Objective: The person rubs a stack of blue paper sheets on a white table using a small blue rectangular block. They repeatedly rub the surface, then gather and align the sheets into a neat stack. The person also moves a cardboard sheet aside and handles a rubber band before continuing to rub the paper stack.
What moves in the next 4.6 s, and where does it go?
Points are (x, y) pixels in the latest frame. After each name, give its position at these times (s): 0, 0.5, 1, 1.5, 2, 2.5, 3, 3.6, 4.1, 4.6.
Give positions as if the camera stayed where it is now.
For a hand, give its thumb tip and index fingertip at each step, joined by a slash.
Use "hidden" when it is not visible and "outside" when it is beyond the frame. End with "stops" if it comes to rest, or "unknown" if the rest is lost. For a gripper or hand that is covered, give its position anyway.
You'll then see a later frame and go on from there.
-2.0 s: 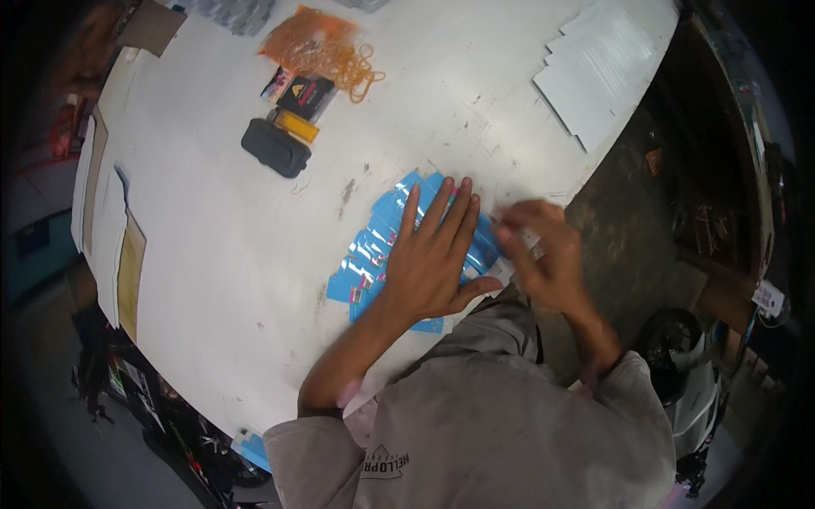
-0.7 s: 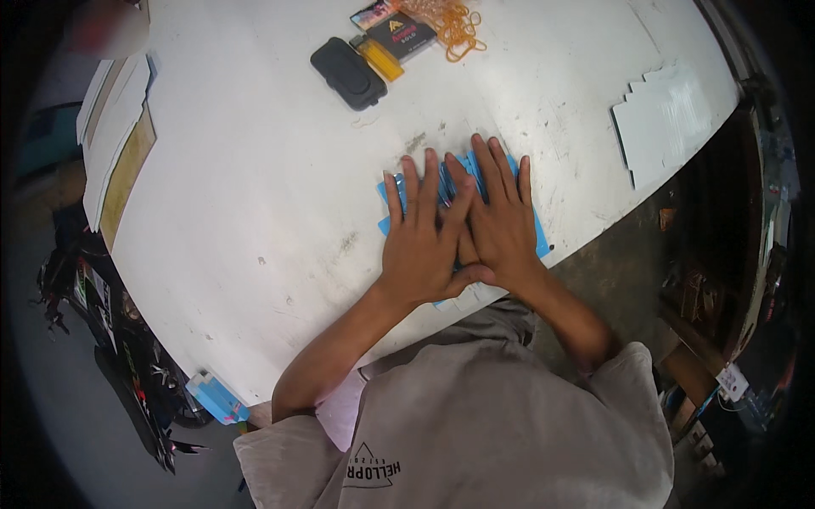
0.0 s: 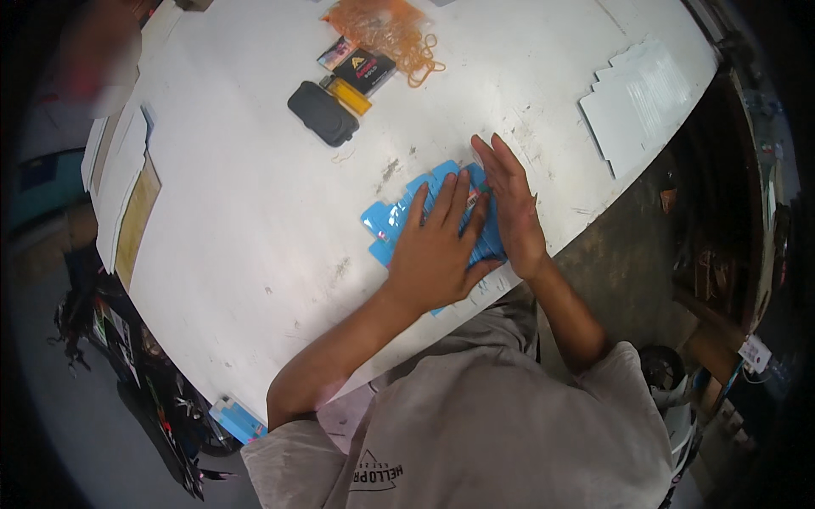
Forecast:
stack of blue carton sheets: (433, 232) (427, 238) (446, 250) (441, 244) (438, 255) (441, 249) (437, 249) (429, 245) (430, 241) (427, 247)
blue and white carton sheet: hidden hidden hidden (492, 217) (541, 161) hidden hidden hidden hidden hidden
blue and white carton sheet: hidden hidden hidden hidden hidden (546, 159) (610, 123) hidden hidden hidden
blue and white carton sheet: hidden hidden hidden hidden hidden hidden hidden hidden (494, 205) (527, 167)
left hand: (496, 264)/(480, 197) (510, 246)/(500, 205) (509, 239)/(495, 230) (488, 243)/(511, 195) (502, 247)/(504, 198) (497, 242)/(511, 197) (510, 251)/(508, 192) (488, 238)/(499, 187) (503, 253)/(504, 188) (501, 235)/(503, 188)
right hand: (526, 205)/(494, 139) (560, 188)/(527, 145) (565, 183)/(576, 149) (517, 219)/(515, 197) (543, 187)/(552, 153) (550, 192)/(548, 177) (594, 158)/(606, 133) (513, 207)/(506, 199) (518, 218)/(525, 183) (539, 195)/(545, 166)

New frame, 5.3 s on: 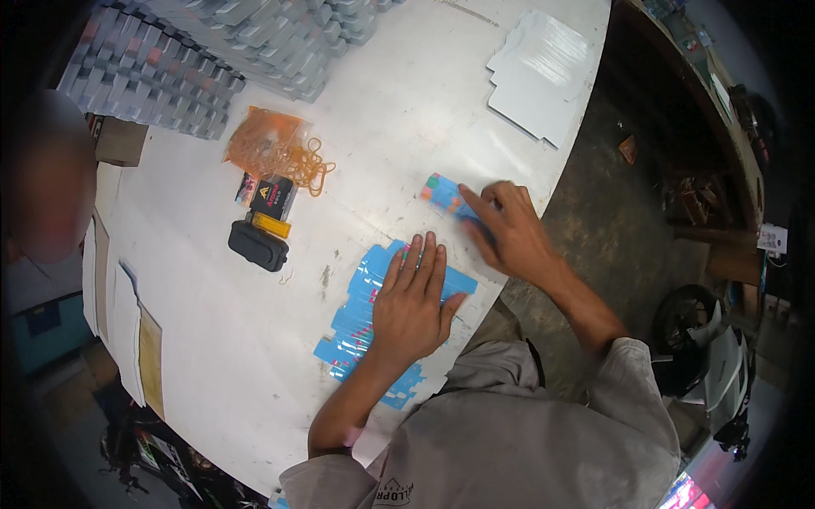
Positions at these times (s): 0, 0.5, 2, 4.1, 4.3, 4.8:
blue and white carton sheet: hidden hidden hidden hidden (422, 249) (451, 203)
left hand: (457, 295)/(437, 246) (450, 300)/(437, 246) (439, 287)/(431, 237) (456, 290)/(441, 246) (441, 289)/(437, 241) (443, 286)/(437, 232)
right hand: (486, 213)/(471, 186) (464, 248)/(464, 214) (451, 265)/(441, 240) (480, 204)/(475, 176) (460, 248)/(460, 233) (479, 228)/(471, 214)

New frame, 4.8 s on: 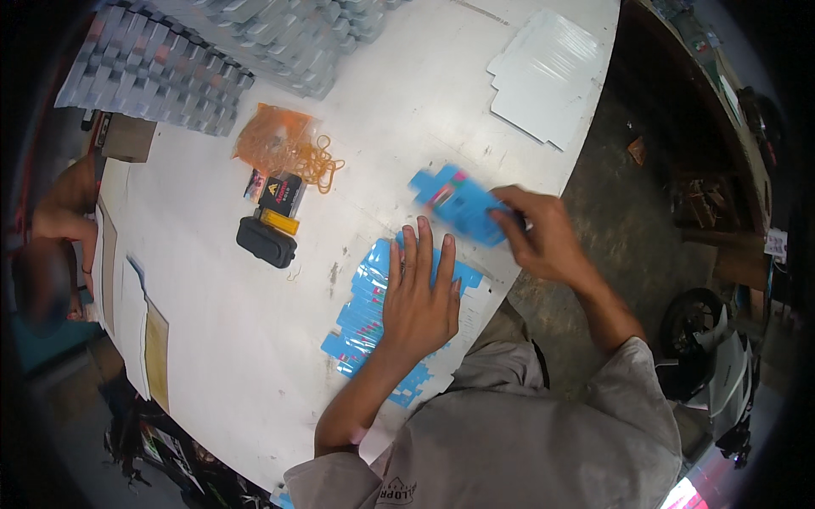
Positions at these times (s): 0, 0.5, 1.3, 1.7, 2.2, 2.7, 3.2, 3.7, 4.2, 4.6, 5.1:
blue and white carton sheet: hidden hidden (442, 245) (509, 150) hidden hidden hidden hidden hidden hidden hidden
blue and white carton sheet: hidden hidden hidden hidden hidden hidden (471, 197) (524, 116) hidden hidden hidden
blue and white carton sheet: hidden hidden hidden hidden hidden hidden hidden hidden (434, 249) (523, 111) hidden
left hand: (452, 287)/(447, 233) (450, 294)/(453, 241) (454, 287)/(448, 238) (479, 297)/(450, 242) (462, 295)/(446, 245) (457, 288)/(446, 239) (452, 292)/(443, 233) (486, 302)/(448, 244) (457, 293)/(443, 239) (476, 307)/(450, 247) (469, 300)/(445, 241)
right hand: (488, 229)/(481, 215) (468, 268)/(465, 259) (470, 245)/(465, 228) (519, 161)/(512, 137) (493, 214)/(488, 194) (473, 230)/(466, 208) (492, 225)/(487, 212) (539, 153)/(539, 121) (465, 259)/(455, 237) (540, 146)/(532, 121) (469, 258)/(461, 243)

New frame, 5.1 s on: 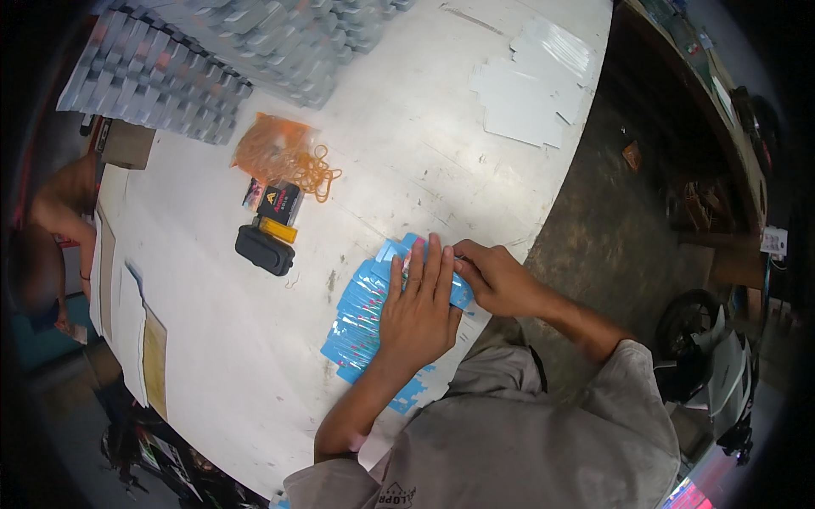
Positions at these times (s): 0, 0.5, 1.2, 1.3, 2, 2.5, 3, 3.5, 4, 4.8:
pile of white carton sheets: (531, 84) (531, 84) (531, 84) (531, 84) (531, 84) (531, 84) (544, 67) (518, 113) (513, 117) (513, 117)
blue and white carton sheet: (430, 270) (470, 188) hidden hidden hidden hidden hidden hidden hidden hidden
left hand: (463, 305)/(439, 248) (468, 303)/(441, 252) (474, 302)/(447, 253) (473, 301)/(448, 256) (454, 289)/(442, 251) (443, 299)/(443, 248) (461, 302)/(441, 258) (464, 304)/(441, 257) (459, 293)/(439, 246) (470, 315)/(447, 257)
right hand: (462, 264)/(455, 250) (488, 203)/(478, 177) (461, 262)/(462, 238) (460, 269)/(467, 235) (480, 238)/(477, 203) (455, 276)/(450, 261) (544, 57)/(569, 21) (508, 127)/(518, 64) (478, 218)/(470, 192) (517, 186)/(512, 159)

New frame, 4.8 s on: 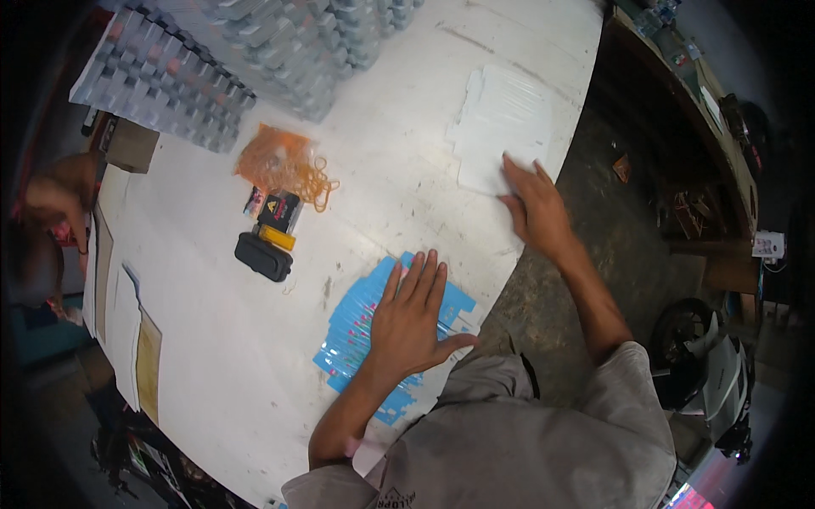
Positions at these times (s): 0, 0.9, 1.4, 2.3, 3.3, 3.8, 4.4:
left hand: (462, 320)/(440, 265) (457, 306)/(439, 264) (456, 309)/(436, 258) (459, 307)/(436, 257) (455, 305)/(438, 263) (463, 309)/(441, 257) (459, 303)/(439, 269)
right hand: (507, 198)/(502, 171) (471, 242)/(459, 209) (453, 266)/(451, 254) (453, 257)/(445, 249) (459, 235)/(456, 207) (446, 270)/(454, 272) (498, 204)/(495, 177)

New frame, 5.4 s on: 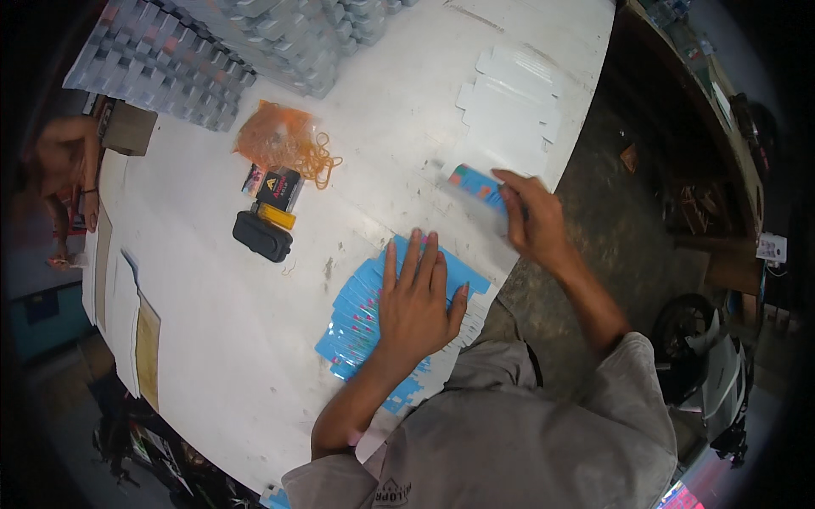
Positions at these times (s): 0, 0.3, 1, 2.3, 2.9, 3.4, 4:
blue and white carton sheet: hidden hidden hidden hidden (439, 268) (483, 154) hidden
right hand: (494, 198)/(494, 170) (464, 234)/(469, 190) (498, 187)/(501, 157) (474, 223)/(471, 195) (451, 264)/(457, 261) (502, 172)/(494, 140) (461, 248)/(466, 245)

